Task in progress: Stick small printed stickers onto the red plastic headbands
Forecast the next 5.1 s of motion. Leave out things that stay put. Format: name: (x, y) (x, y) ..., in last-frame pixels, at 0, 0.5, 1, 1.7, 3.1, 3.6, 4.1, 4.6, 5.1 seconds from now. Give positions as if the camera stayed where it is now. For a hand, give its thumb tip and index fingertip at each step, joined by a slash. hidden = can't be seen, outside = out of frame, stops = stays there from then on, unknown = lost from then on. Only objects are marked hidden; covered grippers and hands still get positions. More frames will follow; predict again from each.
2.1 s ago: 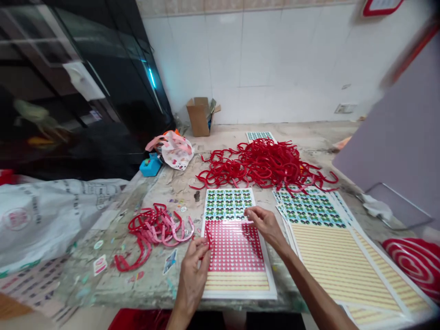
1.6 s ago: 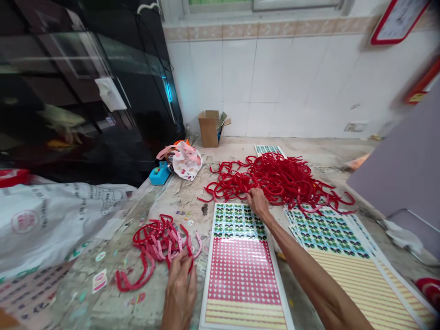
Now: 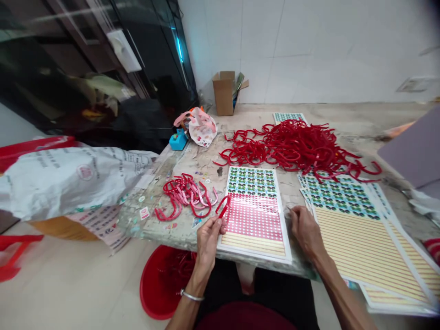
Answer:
red plastic headband: (224, 204) (225, 211) (224, 212) (224, 211) (238, 176) (243, 188) (249, 205) stops
small yellow craft knife: (289, 210) hidden hidden hidden (271, 208) hidden hidden hidden hidden
red dotted sticker strip: hidden hidden (226, 229) (251, 210) (251, 199) (259, 207) (261, 198) (265, 190) (265, 190)
left hand: (223, 220)/(224, 220) (222, 227)/(224, 228) (222, 228)/(224, 229) (222, 227)/(224, 229) (236, 197)/(239, 197) (242, 212)/(246, 211) (249, 218)/(254, 220) (251, 218)/(256, 222) (253, 219)/(258, 224)
right hand: (292, 213)/(292, 213) (235, 227)/(234, 230) (232, 226)/(232, 229) (262, 202)/(263, 204) (275, 213)/(272, 211) (263, 209)/(262, 210) (258, 206)/(257, 210) stops

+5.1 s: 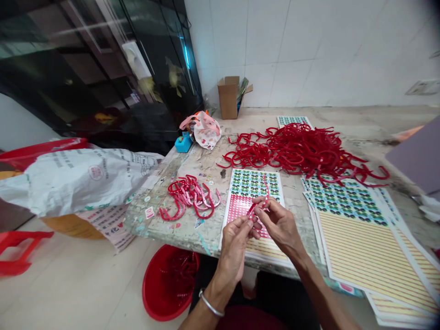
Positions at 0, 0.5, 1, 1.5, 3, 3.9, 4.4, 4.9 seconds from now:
red plastic headband: (252, 209) (252, 210) (251, 209) (252, 210) (257, 222) (257, 220) (257, 220) (260, 230)
red dotted sticker strip: (267, 192) (268, 192) (268, 200) (286, 200) (277, 201) (273, 204) (267, 208) (261, 236)
left hand: (255, 220)/(259, 225) (255, 219)/(259, 224) (252, 218)/(256, 228) (252, 220)/(256, 230) (260, 227)/(263, 236) (260, 233)/(262, 242) (263, 227)/(267, 240) (263, 231)/(267, 240)
right hand: (258, 211)/(258, 214) (259, 210)/(258, 214) (260, 211)/(255, 214) (262, 209)/(257, 208) (259, 220)/(257, 226) (262, 215)/(257, 218) (261, 220)/(255, 217) (263, 224)/(261, 234)

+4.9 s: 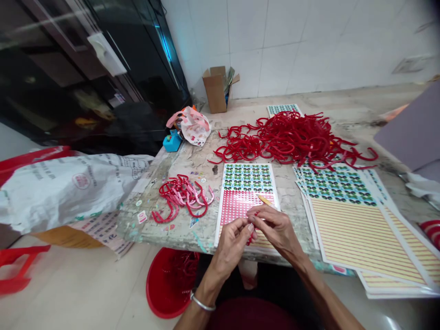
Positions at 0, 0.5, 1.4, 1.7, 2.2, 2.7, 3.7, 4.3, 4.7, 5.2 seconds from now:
red plastic headband: (250, 225) (252, 214) (252, 225) (254, 225) (187, 189) hidden hidden hidden hidden hidden
red plastic headband: hidden hidden hidden hidden (306, 158) (311, 158) (241, 204) (215, 204) (216, 208) (218, 208)
red dotted sticker strip: (252, 231) (254, 213) (251, 232) (254, 228) (186, 190) hidden hidden hidden hidden hidden
left hand: (253, 226)/(258, 234) (252, 231)/(259, 233) (249, 237)/(256, 244) (251, 240)/(256, 245) (197, 198)/(195, 194) (221, 207)/(222, 203) (244, 215)/(247, 223) (214, 217)/(216, 220) (214, 224)/(218, 224) (218, 223)/(221, 225)
right hand: (253, 219)/(252, 229) (251, 224)/(252, 200) (253, 221)/(257, 217) (258, 209)/(254, 209) (299, 164)/(300, 163) (325, 148)/(317, 161) (250, 214)/(250, 219) (261, 201)/(262, 203) (260, 201)/(262, 203) (231, 220)/(229, 224)

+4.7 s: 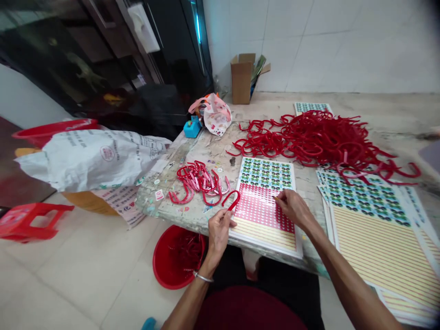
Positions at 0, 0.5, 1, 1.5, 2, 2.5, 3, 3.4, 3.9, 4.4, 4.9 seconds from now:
red plastic headband: (233, 198) (235, 198) (235, 198) (236, 198) (236, 197) (236, 198) (238, 196) (277, 175) (264, 167) (268, 182) (271, 199)
small yellow craft knife: (276, 198) hidden hidden hidden hidden hidden (390, 240) (297, 196) (271, 221) (280, 231) (280, 231)
red dotted sticker strip: hidden hidden hidden hidden (238, 219) (258, 212) (265, 208) (274, 203) (271, 191) (293, 205) (303, 189)
left hand: (230, 212)/(233, 214) (234, 212)/(236, 215) (234, 212)/(236, 214) (233, 212)/(237, 215) (233, 212)/(237, 216) (234, 212)/(236, 215) (238, 209)/(242, 211) (269, 194)/(274, 199) (258, 187)/(264, 190) (264, 202)/(270, 205) (270, 213)/(277, 218)
right hand: (277, 199)/(280, 201) (248, 212)/(245, 215) (245, 214)/(244, 216) (241, 216)/(241, 217) (242, 215)/(243, 216) (262, 202)/(263, 205) (353, 185)/(355, 187) (284, 201)/(289, 200) (267, 223)/(270, 219) (285, 207)/(284, 207) (285, 205)/(282, 207)

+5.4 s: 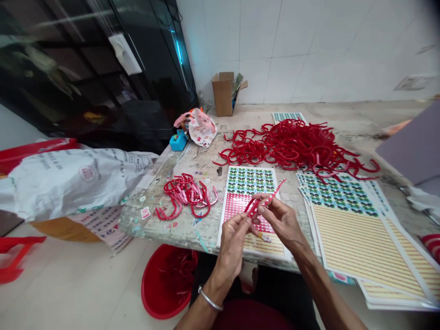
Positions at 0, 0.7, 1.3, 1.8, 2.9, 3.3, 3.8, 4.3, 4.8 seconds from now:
red plastic headband: (252, 205) (250, 206) (250, 207) (250, 207) (251, 209) (252, 212) (252, 214) (254, 216) (259, 217)
red dotted sticker strip: (274, 193) (266, 198) (267, 197) (267, 197) (272, 206) (276, 205) (278, 201) (275, 198) (272, 204)
left hand: (251, 217)/(257, 223) (251, 217)/(256, 222) (250, 218)/(255, 225) (250, 219)/(255, 224) (253, 218)/(258, 226) (255, 219)/(260, 226) (255, 223)/(260, 227) (255, 227)/(260, 229) (261, 226)/(265, 232)

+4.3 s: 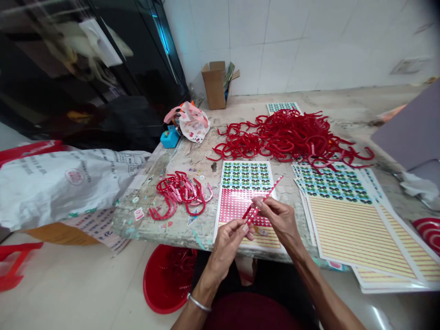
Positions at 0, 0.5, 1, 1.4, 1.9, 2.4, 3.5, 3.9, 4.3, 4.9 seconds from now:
red plastic headband: (248, 212) (253, 213) (251, 214) (253, 222) (256, 215) (257, 220) (253, 222) (254, 221) (253, 221) (256, 224)
red dotted sticker strip: (269, 192) (266, 199) (260, 201) (254, 223) (258, 215) (259, 220) (255, 226) (254, 223) (255, 224) (260, 224)
left hand: (249, 224)/(255, 225) (255, 222)/(259, 228) (254, 222)/(258, 229) (256, 224)/(260, 232) (254, 231)/(259, 232) (252, 233)/(259, 231) (250, 235)/(256, 234) (248, 234)/(252, 233) (249, 235)/(253, 231) (256, 235)/(259, 235)
right hand: (258, 205)/(254, 208) (258, 208)/(253, 209) (254, 215)/(249, 210) (256, 218)/(250, 217) (255, 222)/(254, 203) (252, 227)/(251, 215) (261, 215)/(253, 212) (269, 210)/(258, 208) (267, 216)/(261, 213) (271, 214)/(268, 217)

